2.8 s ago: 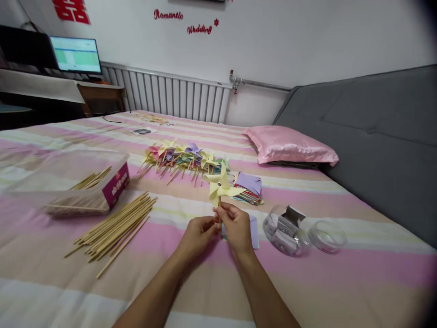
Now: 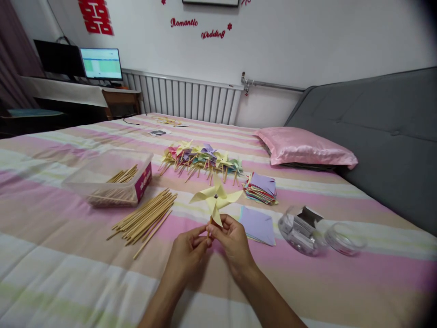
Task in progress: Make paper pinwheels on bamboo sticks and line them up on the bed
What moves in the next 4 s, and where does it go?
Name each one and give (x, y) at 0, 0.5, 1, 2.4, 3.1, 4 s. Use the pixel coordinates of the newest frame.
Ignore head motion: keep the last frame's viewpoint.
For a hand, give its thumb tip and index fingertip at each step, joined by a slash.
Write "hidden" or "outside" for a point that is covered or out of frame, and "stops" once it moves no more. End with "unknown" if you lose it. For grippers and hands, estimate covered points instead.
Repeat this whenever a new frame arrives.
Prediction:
yellow paper pinwheel on a bamboo stick: (216, 198) (215, 199) (217, 201) (230, 212) (232, 212) (203, 198)
left hand: (217, 240)/(215, 225) (215, 236)/(216, 226) (215, 239)/(215, 230) (221, 253)/(224, 247) (221, 251)/(226, 249) (215, 242)/(213, 232)
right hand: (210, 225)/(212, 222) (219, 216)/(222, 212) (234, 210)/(235, 204) (230, 213)/(227, 210) (231, 212)/(228, 209) (230, 213)/(228, 216)

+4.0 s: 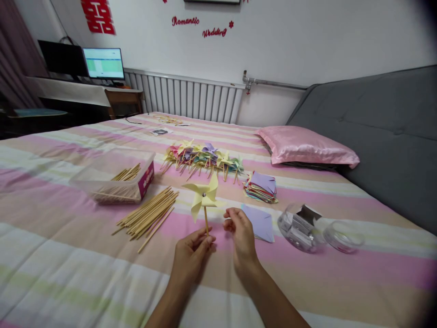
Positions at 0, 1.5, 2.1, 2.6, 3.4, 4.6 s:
yellow paper pinwheel on a bamboo stick: (204, 196) (208, 185) (209, 184) (211, 183) (204, 186) (209, 185)
left hand: (215, 238)/(213, 228) (211, 234)/(215, 235) (212, 234)/(214, 236) (212, 235)/(212, 239) (210, 236)/(206, 245) (208, 234)/(213, 238)
right hand: (230, 210)/(227, 213) (203, 228)/(202, 225) (203, 228)/(203, 230) stops

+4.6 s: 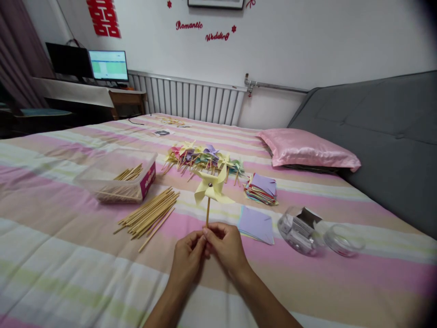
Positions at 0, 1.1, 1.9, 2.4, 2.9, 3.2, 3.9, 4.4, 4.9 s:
yellow paper pinwheel on a bamboo stick: (210, 186) (218, 183) (232, 154) (225, 150) (224, 156) stops
left hand: (209, 234)/(213, 238) (209, 240)/(211, 236) (205, 258)/(210, 260) (208, 257)/(213, 259) (209, 252)/(215, 255) (209, 252)/(215, 255) (213, 251)/(216, 251) (216, 249)/(215, 246) (217, 246)/(216, 246)
right hand: (203, 229)/(201, 231) (206, 224)/(205, 226) (225, 172)/(225, 176) (220, 160)/(221, 161) (218, 165)/(219, 166) (217, 167)/(218, 169) (255, 184)/(255, 179) (255, 224)/(255, 209) (263, 238)/(256, 217)

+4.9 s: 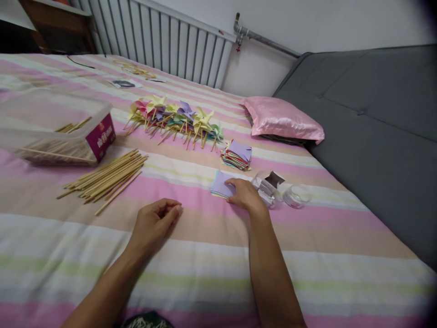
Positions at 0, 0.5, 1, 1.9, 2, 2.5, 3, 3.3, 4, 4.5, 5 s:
purple paper square: (223, 184) (223, 184) (223, 184) (226, 181) (227, 181) (203, 163) (165, 192) (176, 199) stops
left hand: (182, 208)/(182, 208) (182, 205)/(181, 206) (181, 207)/(182, 206) (180, 206)/(180, 208) (180, 206)/(181, 208) (174, 199)/(174, 189) (159, 194)/(166, 189) (167, 197)/(175, 190) (174, 199)/(180, 193) stops
right hand: (230, 200)/(226, 182) (226, 197)/(227, 181) (228, 197)/(226, 181) (232, 188)/(227, 186) (233, 185)/(228, 187) (211, 179)/(205, 165) (165, 204)/(161, 193) (181, 191)/(185, 182) (188, 185)/(186, 187) (187, 185)/(186, 186) (192, 182)/(191, 181)

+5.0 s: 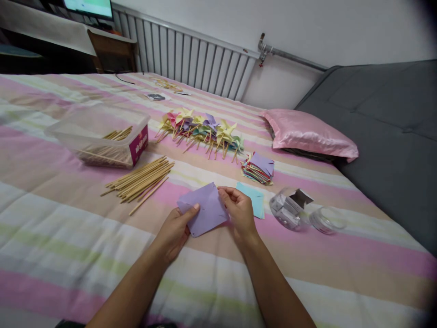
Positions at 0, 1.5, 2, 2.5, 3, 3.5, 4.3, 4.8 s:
purple paper square: (203, 209) (204, 214) (198, 206) (189, 200) (195, 202) (200, 211) stops
left hand: (204, 205)/(207, 199) (205, 207)/(209, 202) (193, 202)/(196, 194) (184, 198)/(187, 189) (186, 198)/(190, 192) (200, 204)/(203, 205) (204, 209)/(207, 209) (207, 213)/(205, 210)
right hand: (220, 191)/(218, 190) (218, 192)/(218, 194) (226, 188)/(226, 183) (208, 224)/(198, 214) (206, 213)/(204, 214) (210, 211)/(213, 217) stops

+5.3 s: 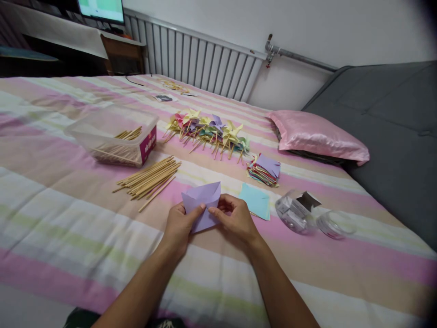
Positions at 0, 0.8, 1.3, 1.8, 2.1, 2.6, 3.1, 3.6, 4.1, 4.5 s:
purple paper square: (203, 206) (210, 211) (205, 206) (195, 200) (198, 200) (200, 200) (202, 201) stops
left hand: (207, 205)/(206, 202) (213, 209)/(213, 206) (206, 203)/(206, 200) (196, 197)/(195, 193) (199, 199)/(199, 197) (201, 201)/(202, 199) (205, 203)/(206, 205) (205, 203)/(206, 206) (206, 203)/(205, 206) (209, 205)/(209, 206)
right hand: (210, 208)/(212, 200) (216, 205)/(217, 207) (215, 204)/(217, 194) (212, 215)/(203, 209) (208, 214)/(205, 213) (209, 204)/(209, 210) (210, 204)/(212, 212) (208, 205)/(212, 213) (209, 205)/(217, 191) (212, 204)/(220, 189)

